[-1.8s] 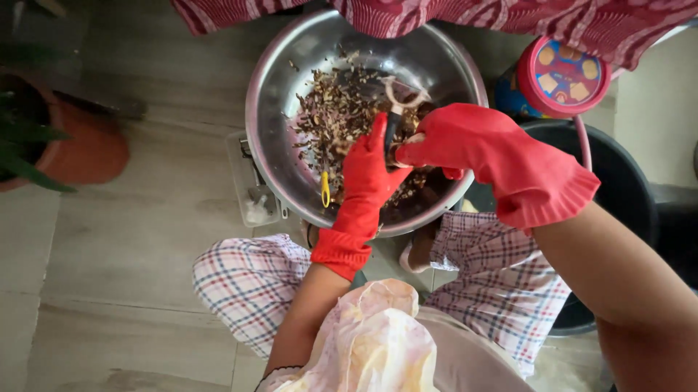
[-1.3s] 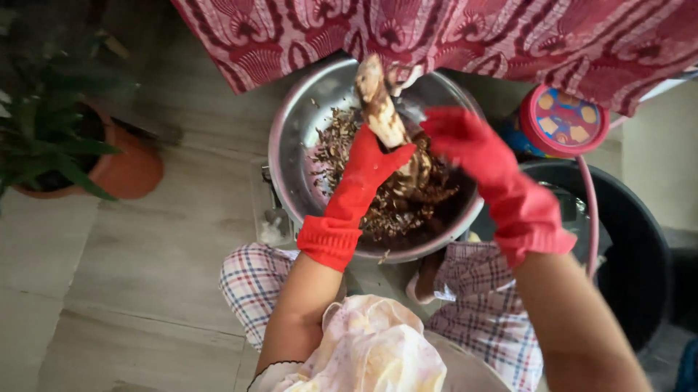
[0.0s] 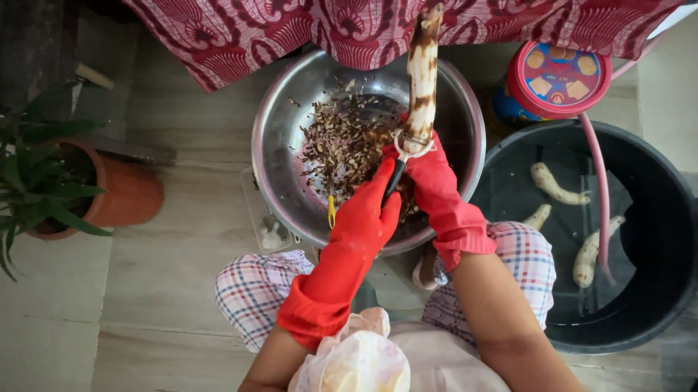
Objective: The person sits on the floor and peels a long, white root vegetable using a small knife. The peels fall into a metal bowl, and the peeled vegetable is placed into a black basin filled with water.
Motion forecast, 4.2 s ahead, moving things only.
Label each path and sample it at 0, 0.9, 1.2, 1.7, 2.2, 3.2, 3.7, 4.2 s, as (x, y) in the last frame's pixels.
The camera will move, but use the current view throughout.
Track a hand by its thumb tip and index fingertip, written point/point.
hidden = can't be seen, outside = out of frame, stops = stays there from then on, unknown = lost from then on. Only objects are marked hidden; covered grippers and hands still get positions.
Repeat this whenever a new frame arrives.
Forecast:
long white root vegetable with brown skin: (419, 122) (422, 146) (427, 149) (430, 152) (425, 161) (419, 168) (412, 154) (412, 165)
metal Y-peeler with black handle: (402, 160) (389, 97) (406, 172) (407, 175) (402, 161) (371, 111) (381, 124) (380, 114)
left hand: (397, 198)/(392, 162) (386, 127)/(378, 101) (397, 196)/(397, 167) (397, 201)/(400, 173) (391, 188)/(392, 160) (369, 131)/(363, 113) (380, 154)/(371, 120) (384, 134)/(379, 107)
right hand: (378, 150)/(402, 121) (384, 167)/(400, 139) (437, 117)/(411, 128) (441, 129)/(405, 153) (448, 132)/(402, 166) (437, 139)/(399, 161) (398, 163)/(400, 147) (385, 181)/(388, 170)

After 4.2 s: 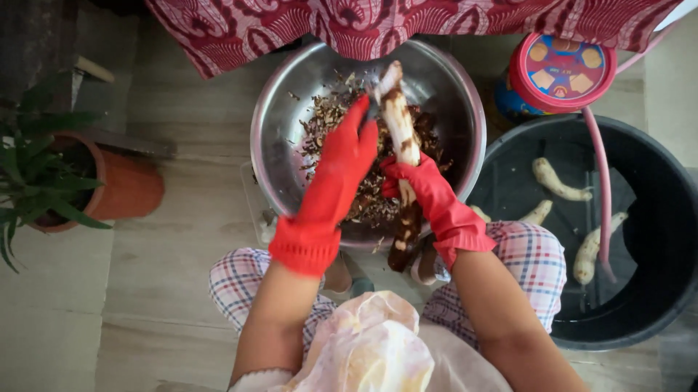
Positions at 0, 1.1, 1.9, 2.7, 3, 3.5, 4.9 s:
long white root vegetable with brown skin: (408, 158) (406, 162) (398, 157) (401, 159) (395, 158) (392, 163) (386, 165)
metal Y-peeler with black handle: (374, 105) (381, 112) (368, 92) (389, 98) (378, 114) (377, 105) (353, 104)
left hand: (378, 125)/(374, 98) (382, 133)/(375, 112) (369, 112)/(358, 92) (387, 123)/(383, 93) (383, 144)/(379, 116) (378, 130)/(371, 101) (346, 130)/(344, 107)
right hand: (380, 173)/(384, 163) (387, 173)/(392, 166) (375, 163)/(388, 161) (363, 168)/(377, 150) (366, 170)/(377, 162) (358, 168)/(367, 163) (367, 196)/(367, 183)

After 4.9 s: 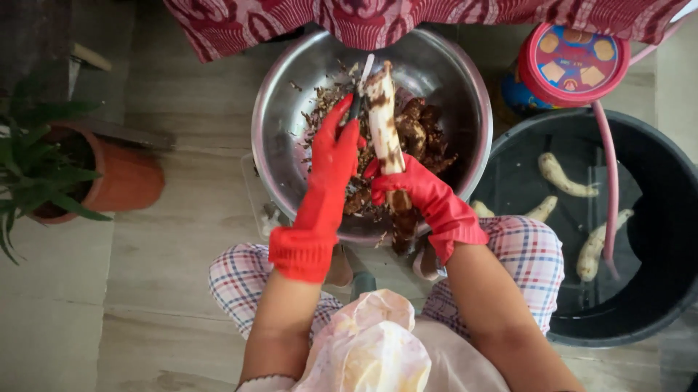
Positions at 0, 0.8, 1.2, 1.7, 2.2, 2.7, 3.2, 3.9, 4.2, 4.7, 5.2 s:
long white root vegetable with brown skin: (392, 158) (403, 148) (401, 144) (397, 147) (400, 148) (394, 156) (394, 146) (405, 150) (403, 151) (408, 153) (407, 157)
metal Y-peeler with black handle: (358, 95) (387, 173) (388, 157) (385, 151) (390, 150) (365, 141) (372, 160) (395, 140) (394, 124) (398, 140) (399, 149)
left hand: (351, 122)/(348, 98) (380, 201)/(380, 174) (388, 181)/(391, 154) (384, 170)/(383, 145) (393, 173)/(389, 148) (379, 161)/(358, 143) (388, 194)/(370, 159) (389, 162)/(388, 136) (394, 148)/(389, 121) (394, 162)/(391, 139) (395, 165)/(389, 140)
right hand: (371, 190)/(371, 177) (368, 157)/(383, 133) (370, 161)/(395, 138) (375, 157)/(397, 136) (381, 146)/(391, 140) (371, 161)/(400, 140) (379, 133)/(389, 112) (388, 140)/(398, 127) (381, 140)/(393, 127) (383, 141)/(398, 130) (381, 146)/(402, 137)

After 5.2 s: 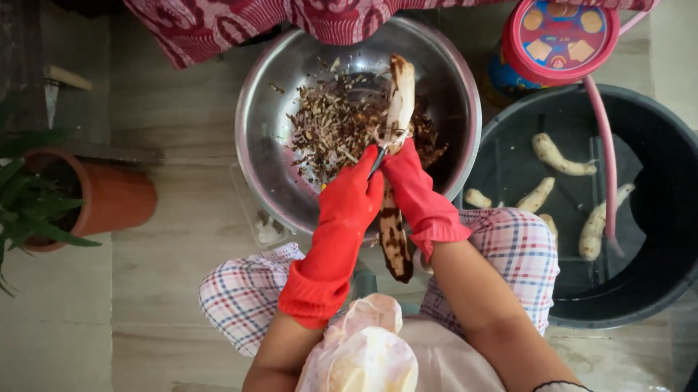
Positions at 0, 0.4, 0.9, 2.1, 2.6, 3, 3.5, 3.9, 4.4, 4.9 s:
long white root vegetable with brown skin: (394, 158) (385, 160) (377, 164) (369, 165) (371, 163) (364, 163) (379, 164) (384, 152) (399, 146) (396, 147)
metal Y-peeler with black handle: (384, 150) (366, 112) (343, 97) (338, 110) (350, 119) (326, 79) (364, 133) (374, 178) (376, 166) (374, 164)
left hand: (381, 167)/(374, 141) (369, 136)/(359, 111) (344, 125)/(331, 100) (338, 142)/(329, 120) (352, 150)/(340, 120) (343, 114)/(320, 88) (378, 168)/(352, 136) (377, 203)/(367, 177) (380, 193)/(370, 168) (380, 191)/(369, 166)
right hand: (365, 150)/(387, 136) (362, 155)/(382, 142) (352, 157)/(365, 146) (335, 177)/(344, 161) (336, 170)/(348, 152) (321, 176)/(331, 154) (361, 163)/(362, 146) (376, 158)/(371, 137) (381, 163)/(386, 132) (378, 151)/(397, 128)

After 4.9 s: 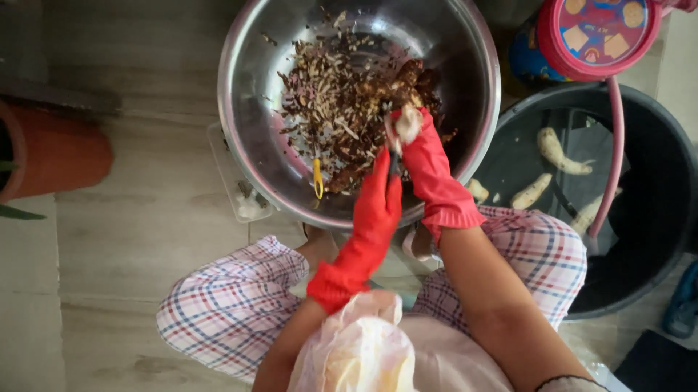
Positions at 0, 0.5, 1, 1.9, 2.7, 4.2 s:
long white root vegetable with brown skin: (407, 127) (392, 130) (395, 125) (391, 123) (413, 129) (354, 142)
metal Y-peeler with black handle: (394, 149) (368, 139) (380, 126) (379, 111) (395, 142) (357, 179)
left hand: (397, 180)/(388, 151) (371, 173)/(357, 143) (383, 157)/(371, 128) (384, 143)/(369, 111) (393, 171)/(387, 144) (359, 193)/(352, 180)
right hand: (388, 129)/(410, 105) (377, 141)/(393, 128) (370, 135)/(388, 116) (369, 134)/(383, 114) (395, 142)/(408, 112) (372, 173)/(370, 174)

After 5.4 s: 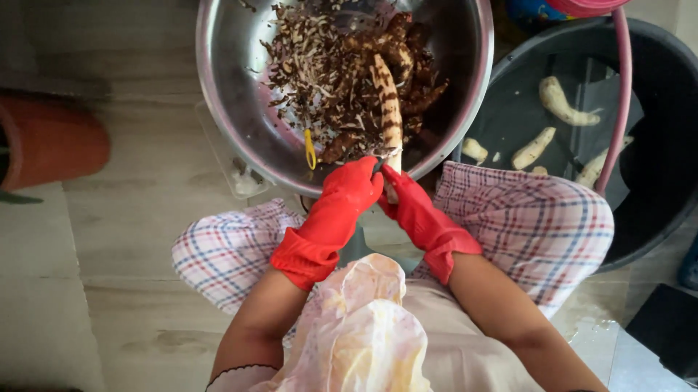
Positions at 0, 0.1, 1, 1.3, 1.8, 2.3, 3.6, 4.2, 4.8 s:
metal Y-peeler with black handle: (381, 161) (383, 150) (372, 105) (381, 156) (377, 126) (357, 80) (371, 104) (371, 109) (358, 80)
left hand: (379, 174)/(374, 167) (384, 160)/(379, 152) (376, 120)/(369, 120) (380, 176)/(376, 176) (379, 137)/(370, 143) (356, 84)/(353, 85) (367, 117)/(365, 119) (369, 126)/(367, 129) (362, 93)/(360, 96)
right hand: (398, 166)/(388, 169) (398, 166)/(387, 171) (373, 171)/(387, 169) (372, 178)/(392, 173) (367, 171)/(394, 166) (383, 170)/(392, 173) (370, 179)/(393, 162) (375, 174)/(397, 155) (379, 178)/(406, 152)

